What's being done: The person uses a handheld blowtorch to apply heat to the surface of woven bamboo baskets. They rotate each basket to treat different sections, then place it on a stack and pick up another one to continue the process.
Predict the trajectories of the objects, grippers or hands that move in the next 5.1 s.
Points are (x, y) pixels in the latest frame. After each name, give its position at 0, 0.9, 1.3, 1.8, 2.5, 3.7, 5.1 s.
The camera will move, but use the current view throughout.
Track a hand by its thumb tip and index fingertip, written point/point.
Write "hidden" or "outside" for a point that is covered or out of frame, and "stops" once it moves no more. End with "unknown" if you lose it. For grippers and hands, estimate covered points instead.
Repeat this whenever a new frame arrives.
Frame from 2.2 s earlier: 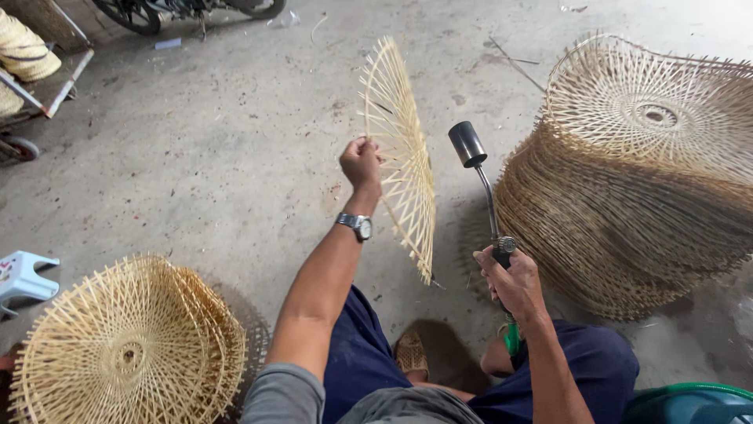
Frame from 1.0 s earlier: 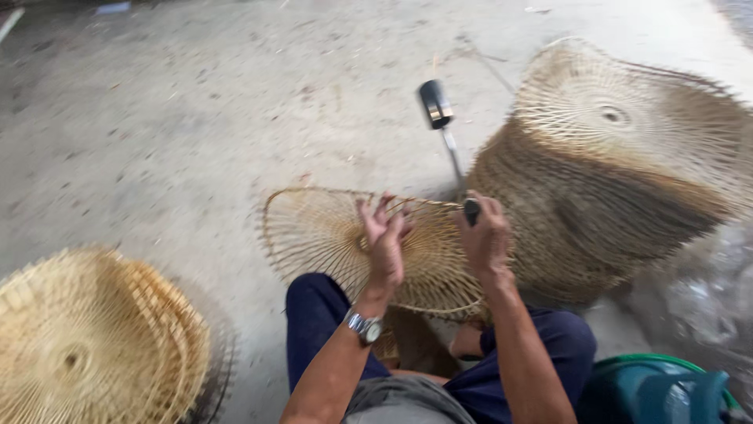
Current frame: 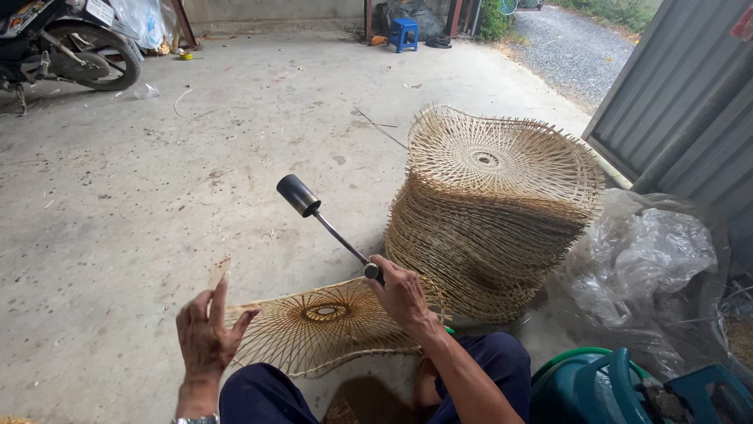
round woven bamboo basket: (326, 313) (271, 293) (223, 234) (253, 227) (265, 251) (259, 261) (235, 248)
metal blowtorch with green hose: (335, 233) (397, 236) (309, 293) (289, 277) (271, 224) (304, 198) (408, 211)
left hand: (259, 317)/(222, 279) (193, 248)/(185, 245) (96, 218)/(89, 209) (56, 219)/(71, 219) (105, 220)/(115, 220) (103, 233)/(114, 234) (69, 229)/(72, 232)
right hand: (364, 281)/(372, 261) (400, 293)/(417, 290) (335, 343)/(350, 337) (322, 332)/(325, 335) (294, 299)/(305, 314) (322, 266)/(331, 279) (409, 267)/(416, 281)

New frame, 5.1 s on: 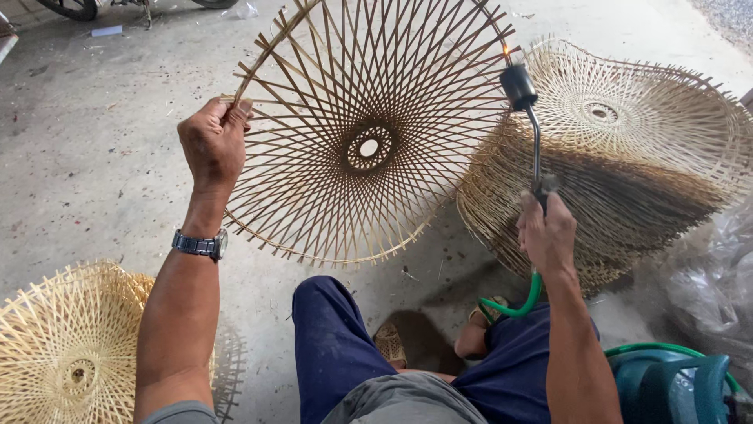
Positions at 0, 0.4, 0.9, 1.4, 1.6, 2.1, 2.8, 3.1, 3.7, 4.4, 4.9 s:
round woven bamboo basket: (368, 147) (371, 140) (375, 124) (376, 110) (375, 104) (386, 103) (406, 123) (405, 132) (396, 135) (393, 140) (396, 149)
metal blowtorch with green hose: (537, 139) (539, 181) (521, 210) (512, 218) (499, 226) (514, 195) (515, 175) (538, 170) (527, 177) (522, 159) (517, 132)
left hand: (248, 99)/(245, 105) (237, 86)/(237, 93) (214, 76)/(220, 85) (196, 73)/(204, 83) (186, 69)/(197, 83) (203, 73)/(210, 81) (241, 91)/(246, 97) (246, 97)/(250, 102) (243, 101)/(247, 107) (248, 107)/(252, 113) (257, 118)/(258, 120)
right hand: (525, 195)/(526, 210) (529, 227)/(530, 242) (516, 246)/(516, 260) (509, 258)/(509, 274) (502, 265)/(505, 281) (509, 233)/(505, 250) (506, 225)/(502, 238) (523, 223)/(520, 242) (516, 226)/(518, 244) (508, 217)/(510, 232) (504, 197)/(506, 210)

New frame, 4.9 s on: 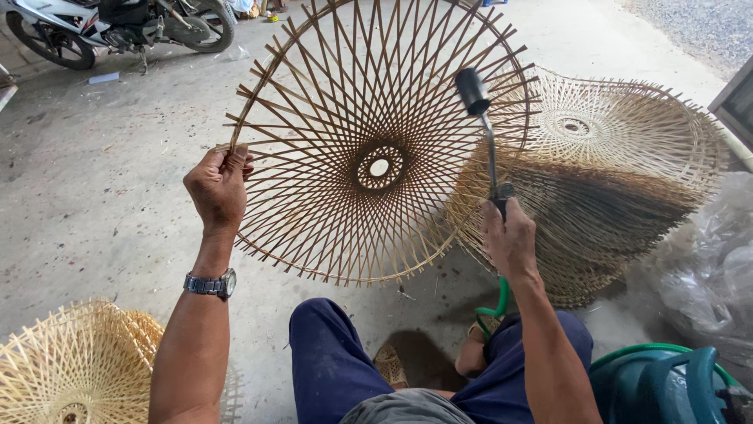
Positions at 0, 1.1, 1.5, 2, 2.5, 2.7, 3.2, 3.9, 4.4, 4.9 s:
round woven bamboo basket: (379, 167) (398, 152) (403, 146) (425, 132) (432, 132) (432, 129) (430, 137) (375, 155) (362, 156) (364, 159)
metal blowtorch with green hose: (491, 144) (476, 119) (474, 113) (460, 153) (528, 162) (511, 171) (521, 200) (446, 209) (491, 184) (490, 203)
left hand: (245, 147)/(246, 149) (253, 141)/(258, 145) (258, 144)/(264, 146) (268, 147)/(276, 150) (266, 159)/(274, 160) (266, 164)/(275, 164) (278, 201)/(284, 197) (253, 257)/(258, 251) (241, 265)/(246, 260) (244, 265)/(249, 260)
right hand: (485, 204)/(488, 217) (481, 183)/(490, 188) (481, 180)/(487, 185) (466, 215)/(466, 233) (507, 219)/(494, 224) (502, 233)/(490, 237) (503, 254)/(493, 257) (450, 262)/(444, 273) (477, 225)/(476, 240) (483, 245)/(481, 259)

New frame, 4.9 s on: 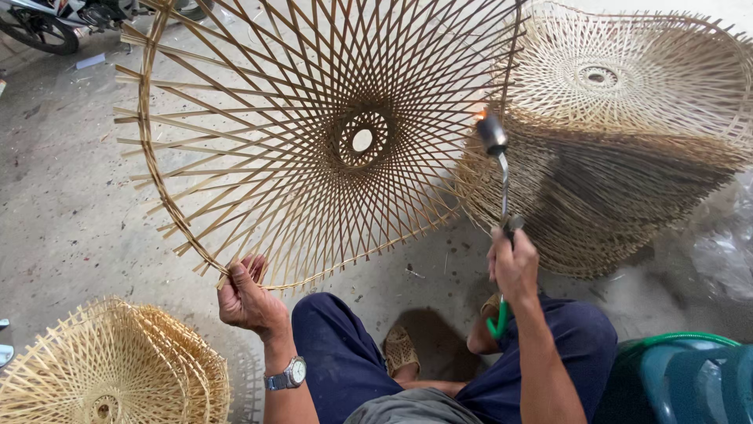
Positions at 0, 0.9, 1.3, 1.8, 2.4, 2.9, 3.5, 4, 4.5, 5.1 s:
round woven bamboo basket: (361, 140) (368, 140) (365, 119) (355, 101) (356, 83) (368, 92) (382, 86) (384, 88) (392, 94) (387, 104)
metal blowtorch with green hose: (505, 183) (527, 173) (539, 181) (517, 206) (470, 243) (431, 259) (406, 268) (404, 277) (417, 236) (444, 220)
left hand: (237, 265)/(243, 259) (237, 265)/(243, 258) (227, 245)/(234, 238) (214, 231)/(223, 226) (201, 217)/(210, 209) (206, 217)/(211, 205) (230, 214)/(239, 206) (233, 216)/(241, 208) (243, 217)/(252, 209) (246, 218)/(253, 212)
right hand: (497, 229)/(495, 245) (518, 219)/(517, 238) (531, 229)/(530, 246) (515, 255)/(518, 269) (483, 294)/(494, 305) (449, 312)/(455, 317) (435, 323)/(442, 331) (435, 327)/(444, 337) (439, 298)/(443, 305) (455, 276)/(459, 292)

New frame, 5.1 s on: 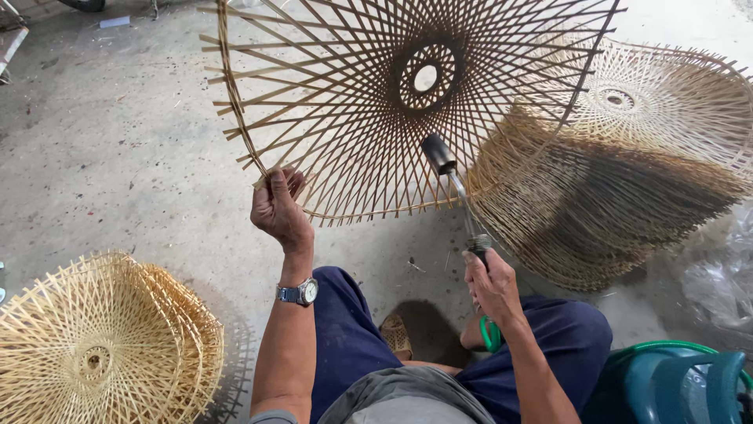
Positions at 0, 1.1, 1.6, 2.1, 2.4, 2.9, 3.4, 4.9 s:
round woven bamboo basket: (425, 78) (438, 103) (441, 113) (446, 111) (459, 108) (445, 97) (328, 71) (49, 306)
metal blowtorch with green hose: (464, 200) (451, 195) (520, 187) (445, 152) (400, 183) (401, 251) (480, 224) hidden
left hand: (276, 173)/(283, 169) (282, 177)/(288, 171) (280, 176)/(287, 171) (288, 174)/(293, 168) (295, 169)/(299, 164) (271, 160)/(278, 155) (170, 211)/(176, 203) outside
right hand: (468, 255)/(470, 271) (464, 254)/(469, 270) (511, 242)/(509, 261) (460, 220)/(460, 237) (431, 244)/(437, 263) (435, 298)/(444, 313) (494, 281)/(491, 291) unknown

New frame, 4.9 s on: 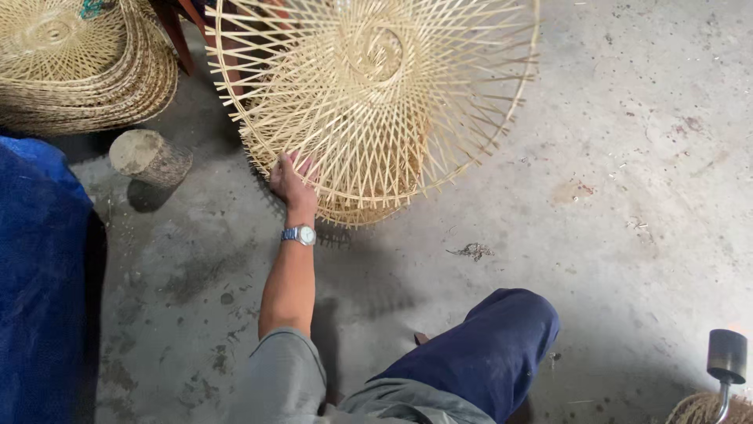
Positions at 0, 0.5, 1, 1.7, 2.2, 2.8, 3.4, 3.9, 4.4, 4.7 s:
round woven bamboo basket: (379, 57) (362, 113) stops
left hand: (282, 154)/(289, 153) (357, 218)/(343, 218) (409, 330)/(399, 336) (710, 375)/(716, 368) outside outside outside outside outside outside

